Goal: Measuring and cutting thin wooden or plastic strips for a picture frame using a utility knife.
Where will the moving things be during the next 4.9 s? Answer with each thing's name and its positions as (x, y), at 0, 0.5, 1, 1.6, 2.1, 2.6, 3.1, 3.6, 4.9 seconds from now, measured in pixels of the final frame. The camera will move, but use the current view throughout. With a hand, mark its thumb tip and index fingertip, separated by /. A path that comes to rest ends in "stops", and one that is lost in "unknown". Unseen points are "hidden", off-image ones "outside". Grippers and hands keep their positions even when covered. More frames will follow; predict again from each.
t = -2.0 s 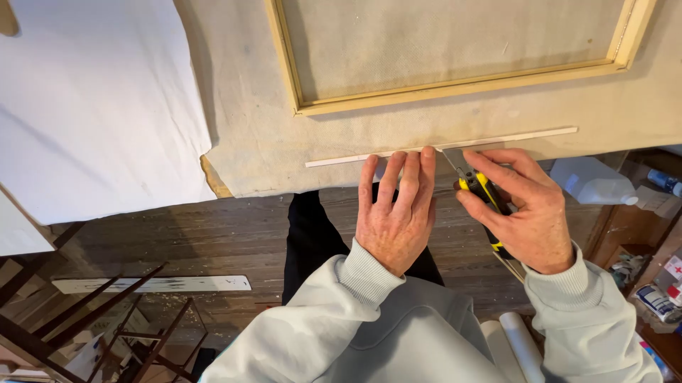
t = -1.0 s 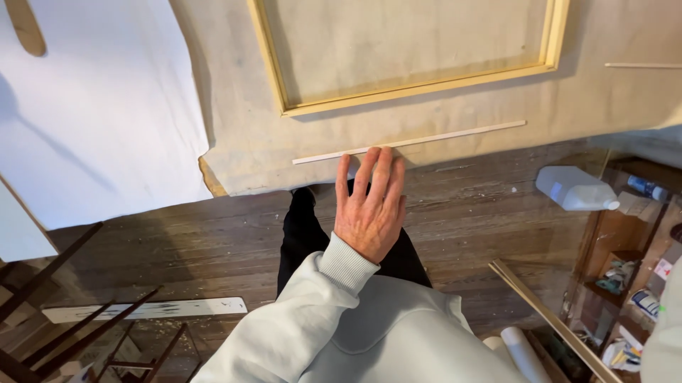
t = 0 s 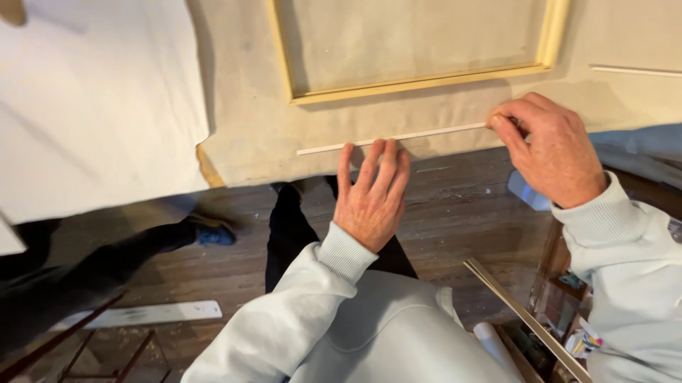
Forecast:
short thin white strip: (410, 135) (410, 135) (410, 135) (410, 135) (410, 135) (410, 135) (409, 133) (356, 244) outside
left hand: (398, 182)/(403, 148) (402, 185)/(413, 146) (395, 182)/(405, 145) (391, 184)/(401, 146) (409, 183)/(417, 157) (405, 181)/(409, 159) (401, 135)/(404, 134) (369, 255)/(355, 231) outside
right hand: (491, 122)/(492, 121) (425, 134)/(429, 137) (419, 133)/(423, 131) (436, 122)/(435, 120) (343, 132)/(348, 131) (341, 141)/(346, 138) (482, 169)/(487, 157) (351, 220)/(375, 220) outside

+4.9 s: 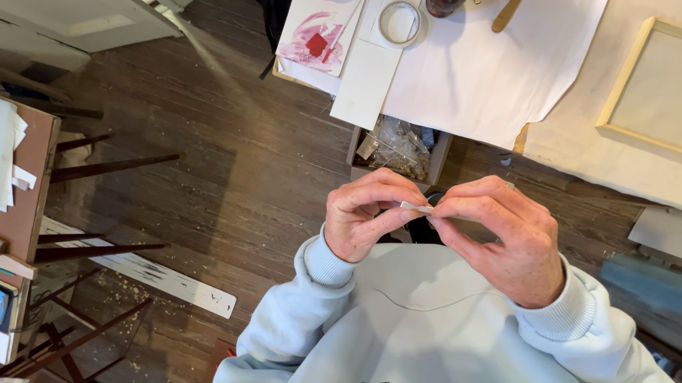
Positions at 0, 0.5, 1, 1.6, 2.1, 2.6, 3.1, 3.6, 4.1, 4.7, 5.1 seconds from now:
short thin white strip: (424, 210) (425, 205) (386, 189) (406, 180) (415, 181) (416, 182) (408, 179) (362, 165) (363, 157) (355, 133) (354, 125)
left hand: (416, 216)/(417, 204) (403, 205)/(403, 193) (336, 174)/(339, 167) (362, 169)/(364, 144) (410, 186)/(418, 177) (414, 188)/(424, 180) (406, 186)/(414, 178) (359, 170)/(366, 163) (360, 163)/(368, 156) (416, 181)/(422, 169) (420, 183)/(428, 172)
right hand: (436, 224)/(441, 215) (424, 213)/(427, 202) (464, 152)/(457, 140) (444, 202)/(443, 196) (438, 194)/(439, 195) (436, 193)/(437, 195) (430, 193)/(433, 194) (454, 162)/(449, 159) (462, 182)/(457, 177) (445, 197)/(445, 199) (443, 197)/(445, 200)

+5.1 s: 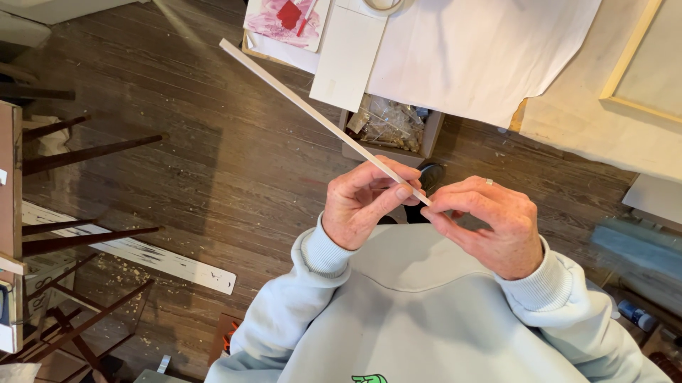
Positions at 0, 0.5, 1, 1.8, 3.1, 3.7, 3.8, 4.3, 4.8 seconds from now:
short thin white strip: (330, 127) (329, 128) (323, 131) (292, 131) (642, 151) outside outside outside (665, 123)
left hand: (406, 187)/(415, 174) (406, 189)/(415, 177) (399, 187)/(408, 173) (356, 172)/(364, 158) (595, 142)/(626, 129) outside outside outside (629, 156)/(660, 120)
right hand: (431, 204)/(433, 208) (433, 205)/(433, 208) (427, 209)/(428, 206) (437, 160)/(436, 154) outside outside outside outside outside

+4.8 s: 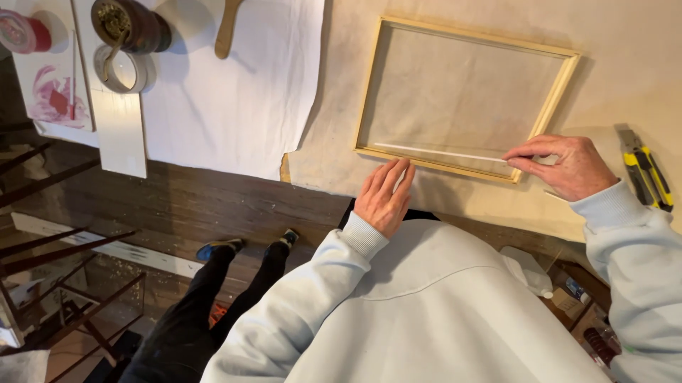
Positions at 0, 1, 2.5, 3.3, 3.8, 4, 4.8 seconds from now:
short thin white strip: (445, 153) (441, 158) (445, 165) (456, 164) (445, 169) stops
small wooden picture frame: (464, 99) (464, 99) (464, 99) (464, 99) (464, 99) (464, 99) (461, 68)
left hand: (402, 195)/(412, 163) (397, 171)/(405, 151) (403, 157)/(405, 161) (407, 158)/(407, 160) (396, 163)/(401, 161) (412, 197)/(411, 182) (407, 143)/(370, 101)
right hand: (515, 166)/(510, 158) (488, 168)/(483, 162) (470, 174)/(471, 167) (514, 181)/(515, 173) (514, 187)/(514, 182) (513, 142)/(520, 126) (535, 92)/(549, 67)

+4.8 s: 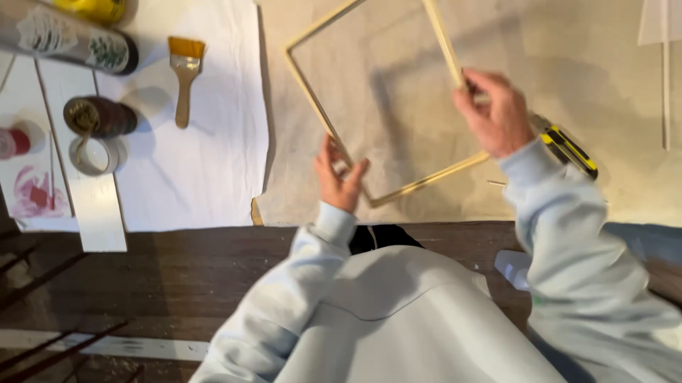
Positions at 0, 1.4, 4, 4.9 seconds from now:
small wooden picture frame: (392, 90) (424, 98) stops
long thin white strip: (666, 69) (666, 69) (522, 162) (532, 150)
left hand: (366, 162)/(326, 134) (400, 108)/(399, 76) (407, 171)/(413, 171) (350, 169)/(352, 158)
right hand: (452, 96)/(457, 75) (588, 62)/(593, 64) (616, 156)/(608, 149) (557, 152)/(551, 141)

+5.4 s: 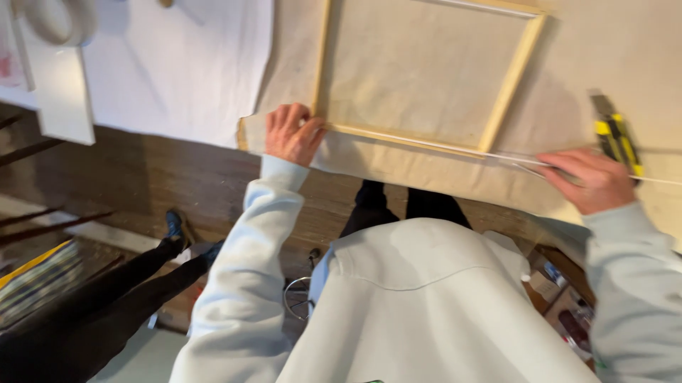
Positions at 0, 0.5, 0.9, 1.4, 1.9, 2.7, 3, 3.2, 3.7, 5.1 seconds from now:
yellow and black utility knife: (616, 136) (616, 136) (616, 136) (616, 136) (623, 126) (589, 240) (567, 227) (555, 225) (521, 208) (531, 194)
long thin white strip: (538, 163) (557, 161) (556, 160) (537, 156) (549, 159) (541, 153) (543, 152) (544, 152) (547, 153) (560, 154)
left hand: (324, 127)/(321, 123) (324, 122)/(319, 121) (344, 133)/(326, 120) (465, 145)/(462, 141) (471, 147)/(478, 147) (479, 143)/(486, 142) (482, 146)/(487, 143) (484, 144)/(488, 143) stops
right hand: (545, 173)/(543, 155) (480, 152)/(479, 148) (477, 150)/(477, 146) (468, 151)/(468, 145) (609, 138)/(632, 121) (530, 253)/(587, 232) (527, 220)/(566, 211) (518, 219)/(551, 203) (501, 204)/(505, 191) (506, 192)/(513, 173)

